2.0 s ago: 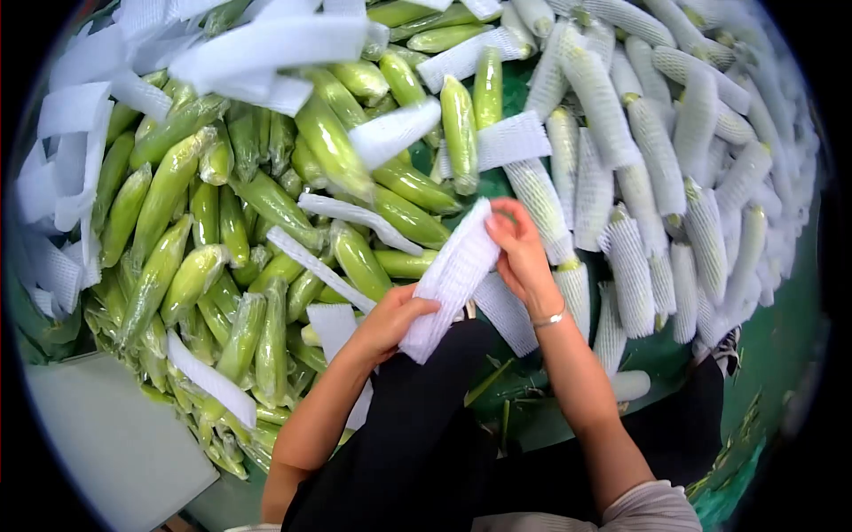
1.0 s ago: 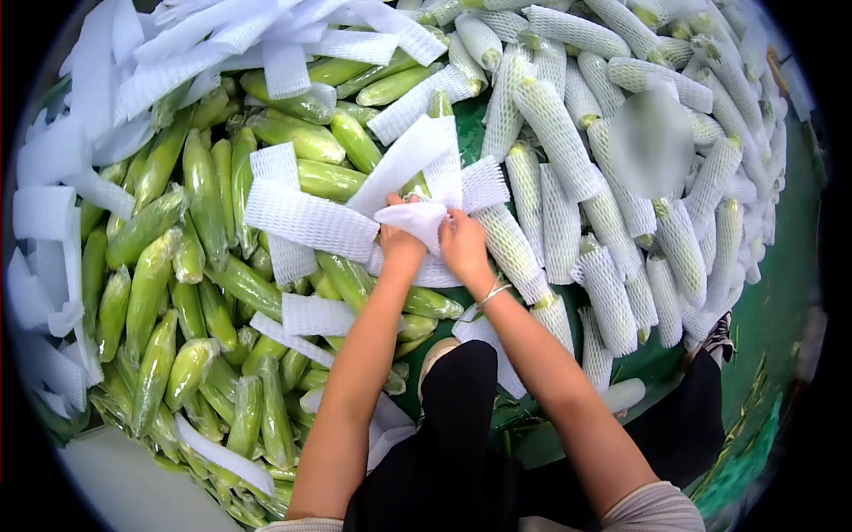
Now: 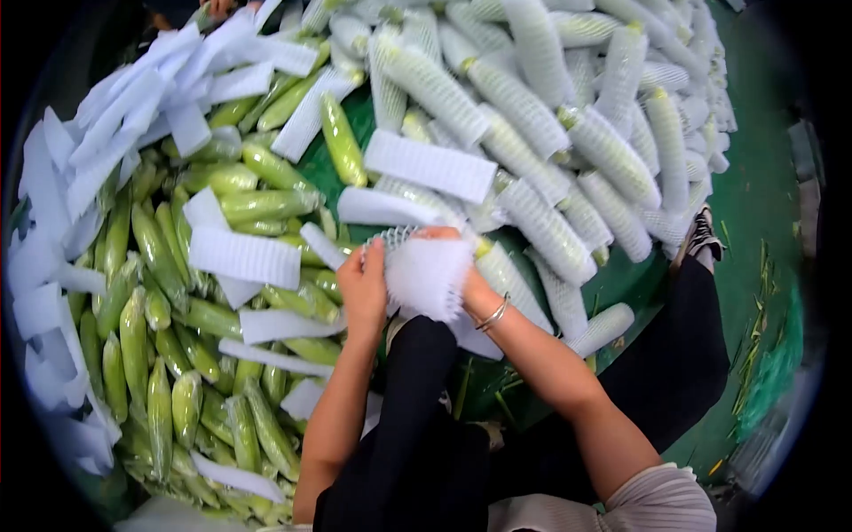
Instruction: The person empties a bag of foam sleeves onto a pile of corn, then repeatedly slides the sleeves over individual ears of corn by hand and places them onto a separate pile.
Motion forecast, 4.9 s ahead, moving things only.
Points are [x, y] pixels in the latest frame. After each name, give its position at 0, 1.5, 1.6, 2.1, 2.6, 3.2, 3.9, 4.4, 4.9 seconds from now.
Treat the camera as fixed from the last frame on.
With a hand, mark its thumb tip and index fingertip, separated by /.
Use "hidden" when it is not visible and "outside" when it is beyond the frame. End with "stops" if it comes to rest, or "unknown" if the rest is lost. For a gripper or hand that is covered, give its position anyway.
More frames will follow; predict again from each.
white foam net sleeve: [426, 273] [415, 248] [422, 241] [473, 257] [609, 71] [587, 71] stops
plastic-wrapped ear of corn: hidden [415, 248] [422, 241] [471, 250] [609, 71] [587, 71] stops
white foam net sleeve: [429, 165] [429, 165] [429, 165] [429, 165] [429, 165] [431, 188] [368, 118] [320, 233] [421, 307]
plastic-wrapped ear of corn: [342, 140] [342, 140] [342, 140] [342, 140] [342, 140] [342, 140] [342, 140] [325, 168] [409, 302]
left hand: [375, 244]/[381, 266] [430, 259]/[421, 251] [422, 252]/[419, 246] [442, 258]/[454, 247] [538, 122]/[520, 116] [344, 355]/[341, 353] [312, 136]/[320, 141] [331, 190]/[347, 189] [382, 293]/[386, 295]
right hand: [410, 245]/[412, 255] [463, 229]/[467, 234] [456, 241]/[455, 247] [489, 244]/[491, 258] [603, 105]/[629, 73] [395, 165]/[378, 129] [357, 123]/[354, 131] [341, 184]/[359, 195] [413, 265]/[414, 280]

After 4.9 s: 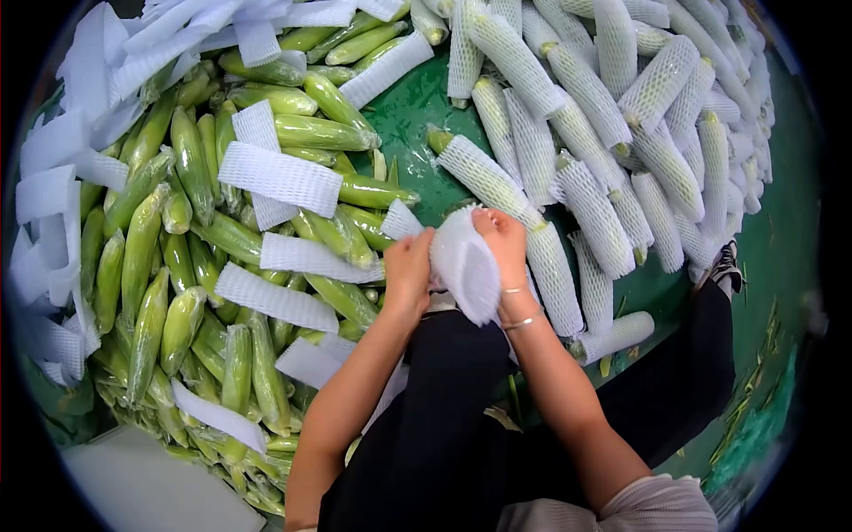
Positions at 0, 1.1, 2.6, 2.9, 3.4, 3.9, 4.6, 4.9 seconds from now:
white foam net sleeve: [466, 263] [590, 21] hidden hidden hidden hidden hidden hidden
plastic-wrapped ear of corn: [459, 253] [591, 21] hidden hidden hidden hidden hidden hidden
white foam net sleeve: [402, 223] [444, 245] [422, 185] [417, 287] [400, 201] [476, 102] hidden hidden
plastic-wrapped ear of corn: [373, 192] [373, 192] [373, 192] [396, 208] [399, 208] [475, 105] hidden hidden
white foam net sleeve: [280, 177] [280, 177] [280, 177] [280, 177] [280, 177] [280, 177] [309, 198] [315, 330]
white foam net sleeve: [261, 149] [261, 149] [261, 149] [261, 149] [261, 149] [261, 149] [278, 142] [315, 371]
left hand: [432, 239]/[434, 242] [461, 267]/[450, 248] [380, 189]/[352, 196] [415, 220]/[434, 217] [382, 186]/[391, 196] [431, 117]/[428, 121] [290, 192]/[271, 189] [314, 307]/[298, 293]
right hand: [472, 214]/[469, 230] [587, 54]/[611, 27] [411, 200]/[410, 196] [432, 219]/[436, 224] [411, 178]/[414, 189] [503, 104]/[470, 106] [301, 160]/[298, 102] [317, 301]/[296, 254]

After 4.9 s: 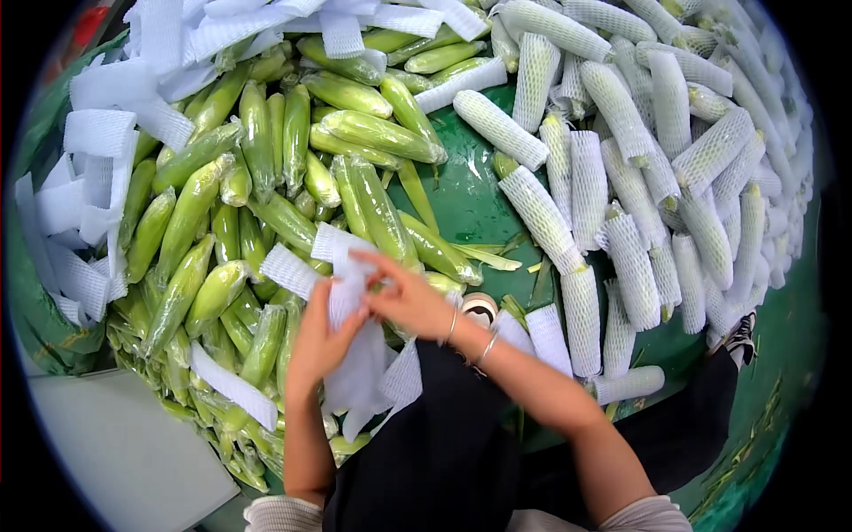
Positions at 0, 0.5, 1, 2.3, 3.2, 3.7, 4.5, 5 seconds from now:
white foam net sleeve: [353, 326] [359, 357] [523, 267] [463, 195] [568, 81] hidden hidden hidden
white foam net sleeve: [349, 366] [347, 382] [334, 374] hidden hidden hidden hidden hidden
plastic-wrapped ear of corn: [437, 249] [437, 249] [437, 249] [473, 209] [584, 86] hidden hidden hidden
white foam net sleeve: [549, 340] [549, 340] [549, 340] [549, 340] [549, 340] [550, 380] [439, 269] [454, 249]
left hand: [364, 306]/[350, 289] [338, 366]/[338, 365] [463, 248]/[470, 255] [440, 199]/[446, 213] [551, 86]/[565, 86] [467, 249]/[462, 243] [446, 214]/[448, 206] [427, 213]/[420, 227]
right hand: [369, 301]/[356, 253] [416, 315]/[423, 309] [493, 238]/[491, 241] [481, 196]/[480, 211] [589, 246]/[593, 238] [543, 325]/[543, 316] [476, 209]/[464, 209] [479, 204]/[477, 214]

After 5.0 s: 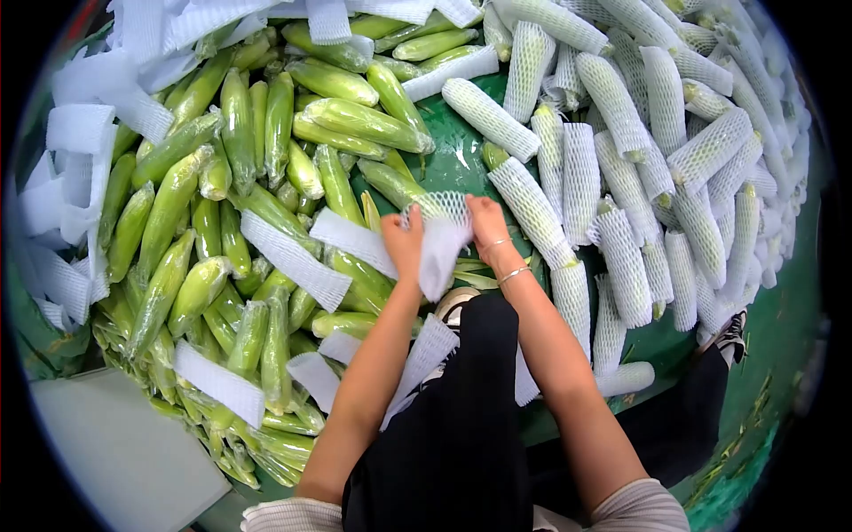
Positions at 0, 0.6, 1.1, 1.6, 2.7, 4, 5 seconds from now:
white foam net sleeve: [441, 242] [416, 286] [459, 208] hidden hidden hidden hidden
plastic-wrapped ear of corn: [397, 188] [434, 242] [463, 200] hidden hidden hidden hidden
white foam net sleeve: [353, 239] [353, 239] [353, 239] [353, 239] [422, 293] [374, 277] [495, 222]
plastic-wrapped ear of corn: hidden hidden [362, 285] [362, 285] [362, 285] [415, 261] [504, 212]
left hand: [414, 205]/[406, 219] [420, 231]/[423, 229] [416, 193]/[418, 207] [365, 201]/[360, 194] [387, 294]/[389, 277] [400, 240]/[414, 234] [460, 199]/[453, 209]
right hand: [467, 196]/[465, 206] [442, 207]/[441, 222] [463, 203]/[449, 204] [415, 158]/[423, 115] [398, 282]/[404, 277] [442, 213]/[446, 226] [497, 226]/[478, 230]

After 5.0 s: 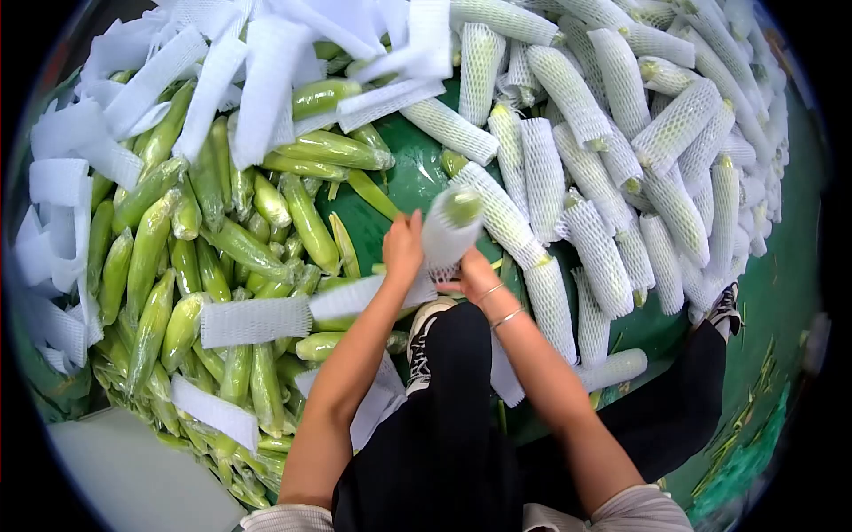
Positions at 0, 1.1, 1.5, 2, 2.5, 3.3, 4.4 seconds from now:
white foam net sleeve: hidden [388, 229] [344, 296] [392, 262] [405, 310] [393, 212] [484, 280]
plastic-wrapped ear of corn: hidden [347, 287] [347, 287] [347, 287] [347, 287] hidden [479, 270]
left hand: [421, 211]/[416, 222] [337, 263]/[342, 261] [327, 237]/[335, 230] [375, 271]/[375, 269] [385, 286]/[378, 297] [372, 221]/[364, 214] [472, 295]/[467, 290]
right hand: [462, 233]/[445, 239] [438, 212]/[423, 173] [370, 243]/[361, 225] [436, 263]/[432, 256] [405, 289]/[414, 289] [410, 204]/[416, 217] [476, 321]/[502, 277]

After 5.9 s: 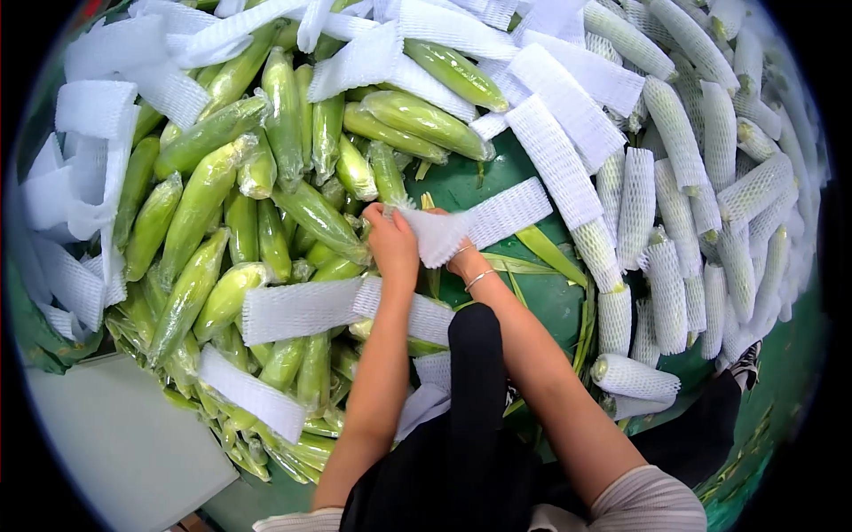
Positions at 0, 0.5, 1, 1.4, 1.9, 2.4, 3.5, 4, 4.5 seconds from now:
white foam net sleeve: [434, 234] [420, 339] [489, 278] [437, 271] [450, 288] [607, 372] hidden hidden hidden
plastic-wrapped ear of corn: [389, 180] [468, 293] [480, 276] [437, 268] [441, 293] [599, 373] hidden hidden hidden
white foam net sleeve: [506, 213] [506, 213] [506, 213] [506, 213] [506, 213] [644, 311] [470, 252] [458, 133] [453, 260]
plastic-wrapped ear of corn: [426, 124] [426, 124] [426, 124] [426, 124] [426, 124] [426, 124] [426, 124] [426, 124] [457, 163]
left hand: [391, 205]/[379, 210] [421, 279]/[440, 269] [441, 243]/[444, 256] [435, 242]/[438, 249] [447, 246]/[443, 261] [594, 351]/[596, 340] [471, 193]/[478, 170] [444, 144]/[443, 143] [490, 225]/[489, 220]
right hand: [414, 219]/[406, 215] [495, 288]/[497, 287] [496, 246]/[486, 254] [481, 245]/[475, 255] [482, 250]/[483, 255] [644, 329]/[641, 342] [486, 181]/[490, 178] [479, 108]/[469, 123] [495, 223]/[489, 206]

